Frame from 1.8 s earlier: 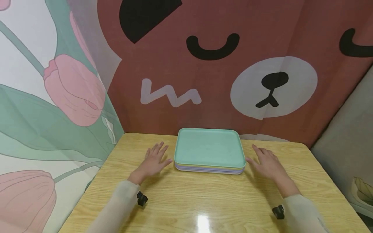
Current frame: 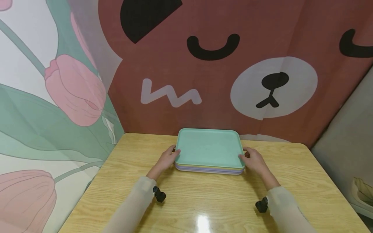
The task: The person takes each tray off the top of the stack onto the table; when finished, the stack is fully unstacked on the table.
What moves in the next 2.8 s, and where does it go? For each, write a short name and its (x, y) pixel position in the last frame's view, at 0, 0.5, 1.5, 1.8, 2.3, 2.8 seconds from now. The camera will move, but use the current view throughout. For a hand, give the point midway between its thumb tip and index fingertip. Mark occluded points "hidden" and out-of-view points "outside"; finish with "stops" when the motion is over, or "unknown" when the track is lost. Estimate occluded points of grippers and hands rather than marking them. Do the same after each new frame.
mint green tray: (209, 148) (210, 148) (212, 146) (214, 148) (221, 149) (227, 150)
right hand: (243, 152) (244, 152) (246, 147) (249, 149) (256, 150) (262, 151)

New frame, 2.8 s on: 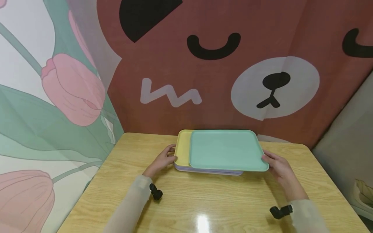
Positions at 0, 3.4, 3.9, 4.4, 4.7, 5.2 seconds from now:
mint green tray: (227, 150) hidden hidden (283, 161) (281, 162) (279, 164)

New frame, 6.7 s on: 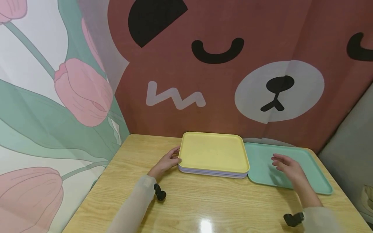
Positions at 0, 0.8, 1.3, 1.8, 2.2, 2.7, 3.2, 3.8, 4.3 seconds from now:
right hand: (276, 158) (258, 157) (252, 157) (248, 158) (247, 158) unknown

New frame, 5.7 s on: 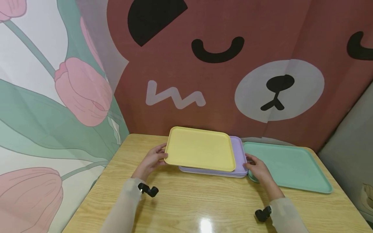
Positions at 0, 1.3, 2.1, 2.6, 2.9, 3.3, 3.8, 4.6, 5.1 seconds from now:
yellow tray: (200, 148) (179, 149) (169, 148) (162, 147) (159, 148) (155, 147) (148, 147) stops
left hand: (169, 149) (148, 152) (137, 151) (130, 150) (128, 151) (123, 150) (116, 149) (113, 149) (116, 148)

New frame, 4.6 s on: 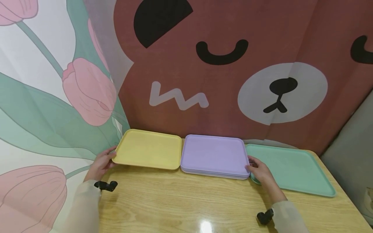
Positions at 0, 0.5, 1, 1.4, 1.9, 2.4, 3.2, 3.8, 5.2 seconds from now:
left hand: (117, 149) (119, 148) (125, 150) (132, 149) (154, 148) (172, 152) (185, 154) stops

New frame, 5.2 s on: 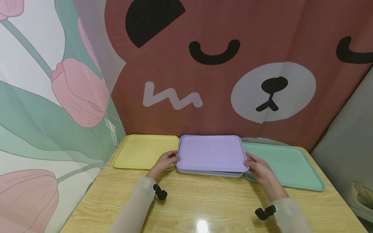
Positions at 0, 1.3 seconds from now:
lilac purple tray: (212, 154) (232, 169)
right hand: (247, 157) (272, 176)

